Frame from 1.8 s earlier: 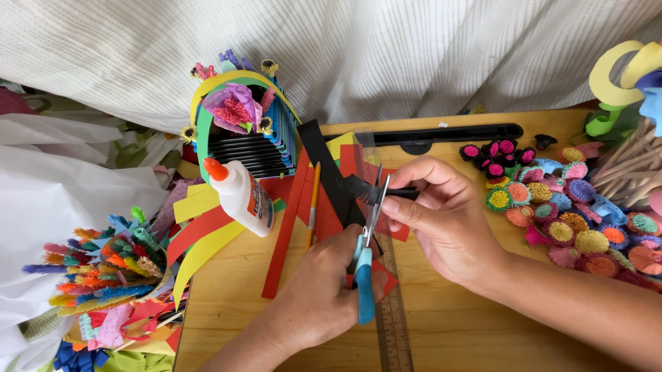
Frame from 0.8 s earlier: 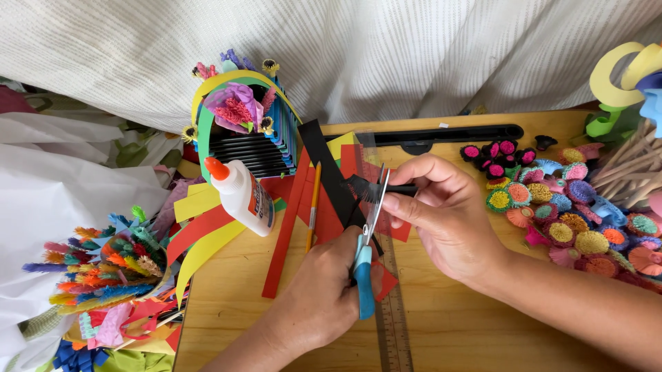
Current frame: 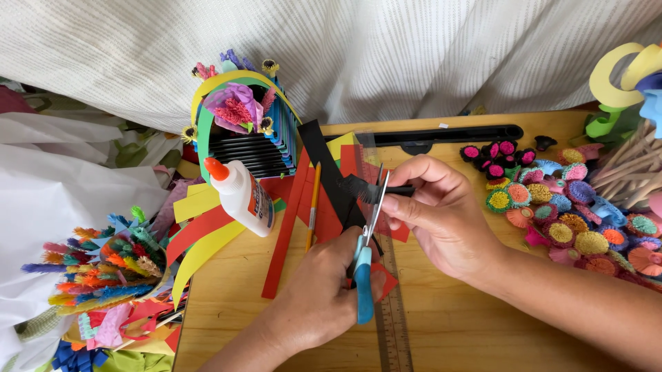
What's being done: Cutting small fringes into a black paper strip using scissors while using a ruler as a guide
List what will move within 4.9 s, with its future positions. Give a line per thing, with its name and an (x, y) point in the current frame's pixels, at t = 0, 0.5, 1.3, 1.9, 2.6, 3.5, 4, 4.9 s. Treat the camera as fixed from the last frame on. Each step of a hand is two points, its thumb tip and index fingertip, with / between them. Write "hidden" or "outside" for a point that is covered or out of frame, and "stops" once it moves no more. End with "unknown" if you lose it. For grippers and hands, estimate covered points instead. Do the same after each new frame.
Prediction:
left hand: (378, 275)/(370, 267) (378, 273)/(363, 269) (374, 282)/(362, 263) (365, 279)/(357, 257) (365, 281)/(359, 264) (366, 278)/(352, 266) (371, 277)/(354, 266) (364, 279)/(356, 267)

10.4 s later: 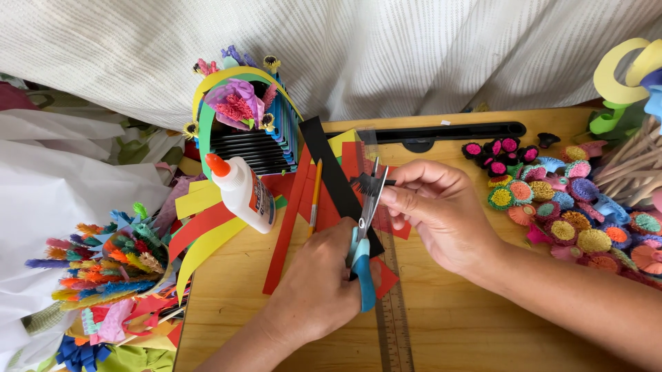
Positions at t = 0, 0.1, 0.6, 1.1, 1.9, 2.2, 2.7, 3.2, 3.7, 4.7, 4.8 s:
left hand: (363, 269)/(354, 265) (373, 273)/(365, 262) (367, 277)/(360, 262) (361, 263)/(354, 260) (368, 263)/(362, 259) (377, 273)/(368, 261) (342, 278)/(337, 271) (348, 284)/(337, 274) (347, 280)/(339, 274) stops

